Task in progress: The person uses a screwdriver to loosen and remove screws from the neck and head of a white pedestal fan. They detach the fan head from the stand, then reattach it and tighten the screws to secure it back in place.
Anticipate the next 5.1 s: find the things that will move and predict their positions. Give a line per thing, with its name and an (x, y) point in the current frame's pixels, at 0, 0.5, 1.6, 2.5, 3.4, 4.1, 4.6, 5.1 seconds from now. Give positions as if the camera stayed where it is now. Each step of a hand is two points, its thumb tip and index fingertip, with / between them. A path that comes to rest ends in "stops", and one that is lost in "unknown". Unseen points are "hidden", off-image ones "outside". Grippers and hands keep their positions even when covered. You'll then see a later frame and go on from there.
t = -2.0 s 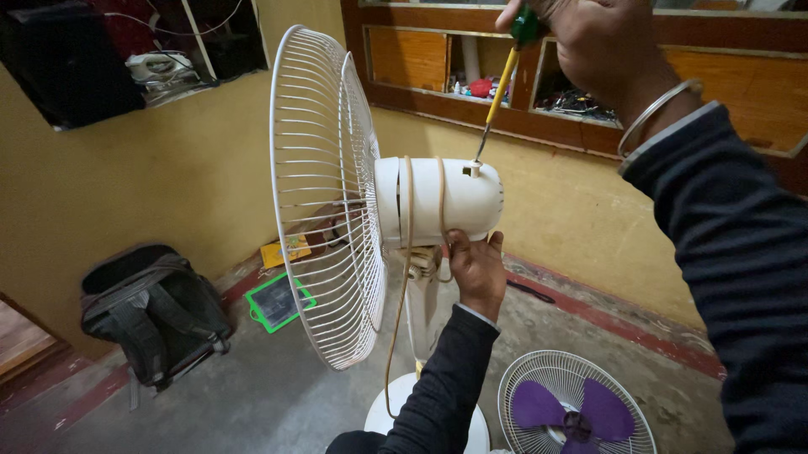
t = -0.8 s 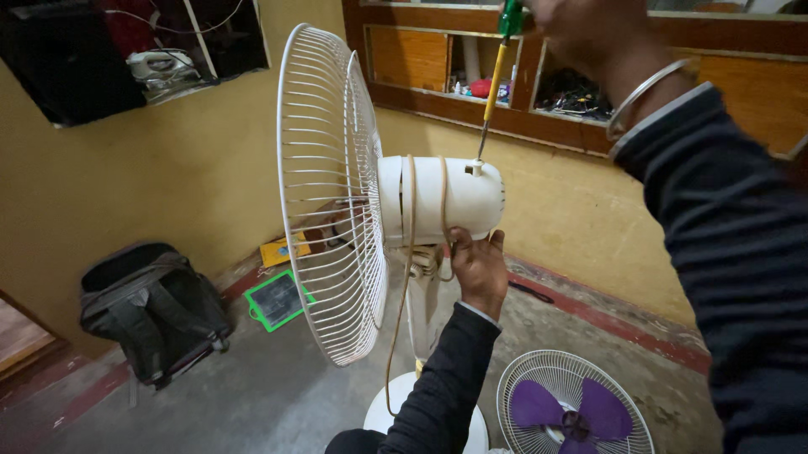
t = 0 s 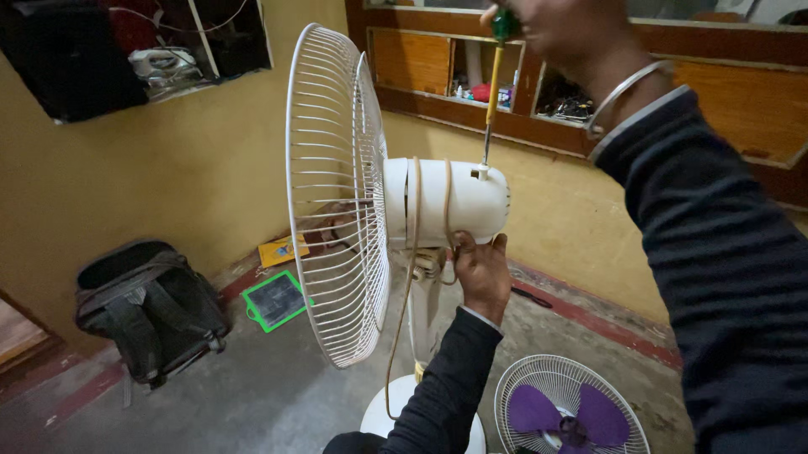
yellow screwdriver with green handle: (496, 71) hidden (502, 54) (538, 92) (549, 120) (547, 141) (552, 141) (576, 150)
white pedestal fan: (398, 209) (405, 212) (481, 110) (488, 78) (479, 133) (481, 136) (484, 128) (494, 157)
left hand: (458, 237)/(472, 222) (469, 237)/(487, 223) (498, 166)/(469, 139) (505, 205)/(490, 201) (510, 231)/(496, 225) (511, 231)/(497, 227) (510, 233)/(496, 228) (499, 265)/(467, 241)

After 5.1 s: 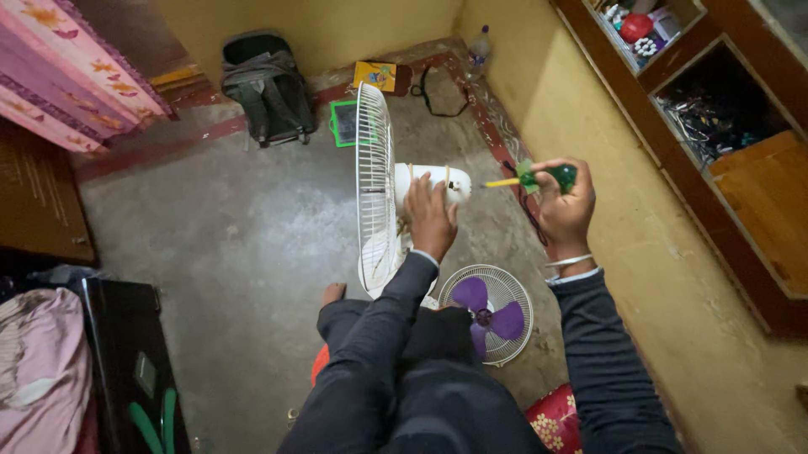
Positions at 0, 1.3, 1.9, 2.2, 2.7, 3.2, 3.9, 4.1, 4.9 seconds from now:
yellow screwdriver with green handle: (525, 180) (542, 246) (546, 274) (546, 239) (523, 174) (489, 169) (524, 200) (524, 238) (501, 256)
white pedestal fan: (399, 197) (400, 182) (400, 182) (400, 182) (400, 182) (398, 179) (397, 179) (408, 179) (441, 188)
beige power cord: (412, 177) (474, 247) (482, 271) (504, 271) stops
left hand: (456, 207)/(442, 183) (455, 255)/(453, 247) (445, 280)/(451, 269) (446, 243)/(445, 236) (468, 223)/(460, 208) (456, 202)/(451, 191) (447, 215)/(443, 208) (443, 215)/(439, 208) (439, 215)/(437, 208)
right hand: (540, 169)/(552, 165) (526, 228)/(530, 231) (539, 248)/(539, 251) (573, 222)/(569, 225) (547, 169)/(543, 164) (502, 167)/(496, 163) (562, 184)/(552, 185) (568, 238)/(562, 241) (539, 268)/(529, 268)

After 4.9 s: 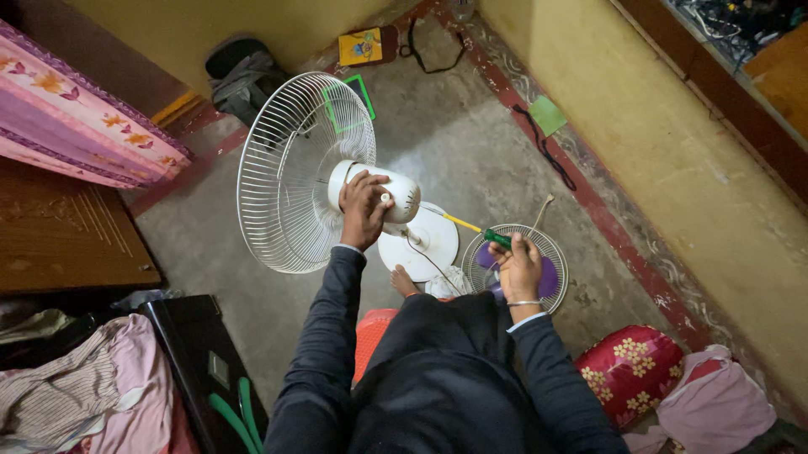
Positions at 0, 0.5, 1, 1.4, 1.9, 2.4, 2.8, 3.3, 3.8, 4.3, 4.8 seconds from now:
yellow screwdriver with green handle: (477, 230) (466, 237) (477, 249) (460, 247) (464, 235) (468, 238) (468, 231) (474, 228) (472, 238) (471, 231) (473, 238)
right hand: (519, 236)/(510, 237) (480, 250)/(480, 234) (481, 270)/(473, 267) (471, 266)/(475, 252) (480, 251)/(482, 238) (489, 240)/(484, 250) (482, 245)/(482, 230) (502, 238)/(490, 238) (495, 238)/(483, 249) (488, 244)/(491, 231) (496, 243)/(482, 248)

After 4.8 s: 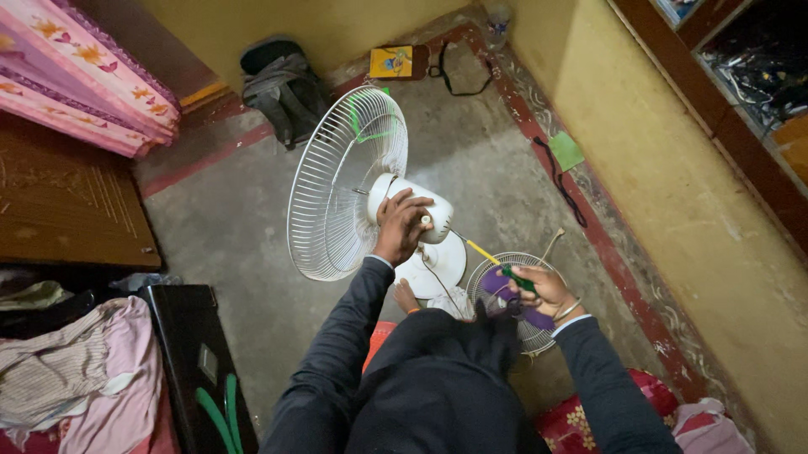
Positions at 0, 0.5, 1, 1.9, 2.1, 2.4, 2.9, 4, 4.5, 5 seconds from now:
yellow screwdriver with green handle: (495, 261) (494, 257) (494, 251) (497, 251) (495, 253) (498, 251) (496, 257) (478, 271) (462, 281) (472, 278)
right hand: (517, 269)/(502, 272) (516, 270)/(509, 259) (518, 269)/(515, 261) (522, 267)/(515, 254) (524, 262)/(513, 262) (512, 264)/(513, 253) (511, 272)/(516, 260) (490, 295)/(485, 272) (467, 308)/(470, 286) (476, 304)/(480, 281)

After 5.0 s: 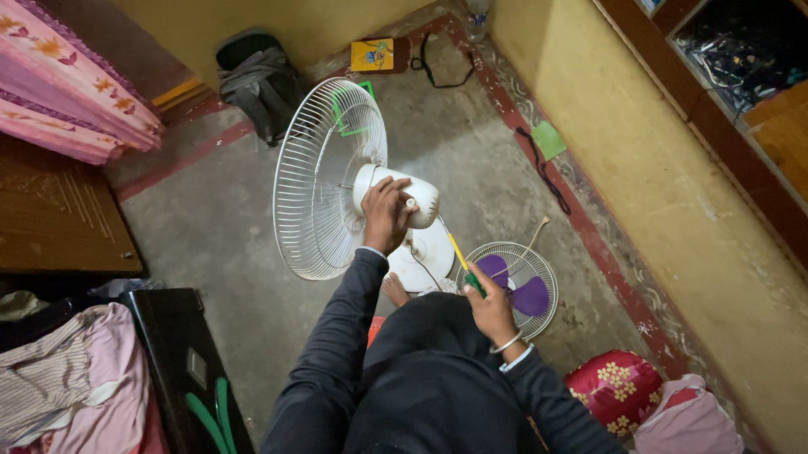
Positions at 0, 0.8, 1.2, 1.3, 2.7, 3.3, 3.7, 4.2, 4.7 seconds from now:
yellow screwdriver with green handle: (462, 261) (479, 243) (461, 264) (462, 264) (480, 230) (470, 258) (478, 244) (491, 235) (488, 240)
right hand: (467, 287)/(470, 263) (496, 263)/(486, 244) (471, 288)/(470, 268) (470, 289)/(470, 268) (480, 273)/(485, 255) (487, 292)/(476, 279) (500, 261)/(495, 252) (506, 248)/(505, 232) (506, 243)/(500, 249)

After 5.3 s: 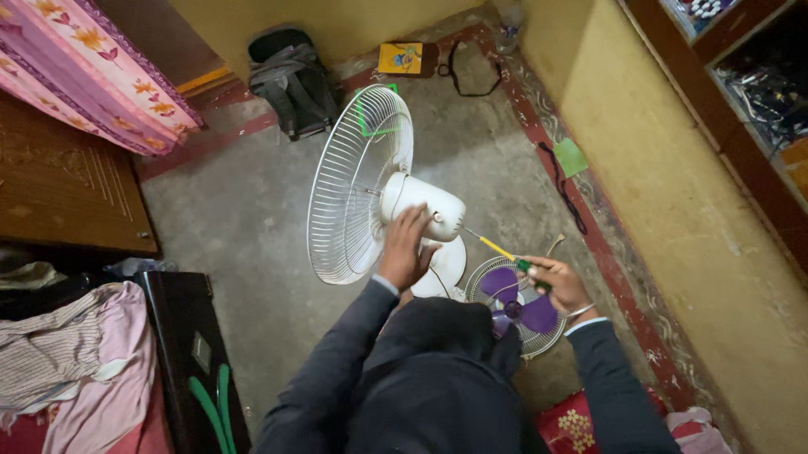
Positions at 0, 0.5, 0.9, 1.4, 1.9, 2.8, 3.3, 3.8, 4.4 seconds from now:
yellow screwdriver with green handle: (505, 253) (518, 253) (525, 255) (527, 263) (522, 253) (512, 226) (468, 201) (469, 196) (474, 214)
white pedestal fan: (391, 201) (398, 207) (399, 208) (402, 218) (397, 215) (391, 203) (394, 199) (397, 200) (404, 197)
left hand: (434, 249)/(428, 224) (339, 242)/(344, 243) (371, 220)/(388, 221) (374, 217)/(388, 214) (369, 227)/(379, 228) (422, 235)/(423, 240) (405, 215)/(419, 219) (399, 220)/(404, 220) (395, 216)/(404, 221)
right hand: (531, 269)/(520, 258) (538, 264)/(530, 256) (551, 256)/(545, 268) (546, 274)/(545, 262) (536, 268)/(542, 252) (500, 252)/(509, 225) (449, 217)/(458, 201) (455, 226)/(463, 202) (448, 238)/(461, 219)

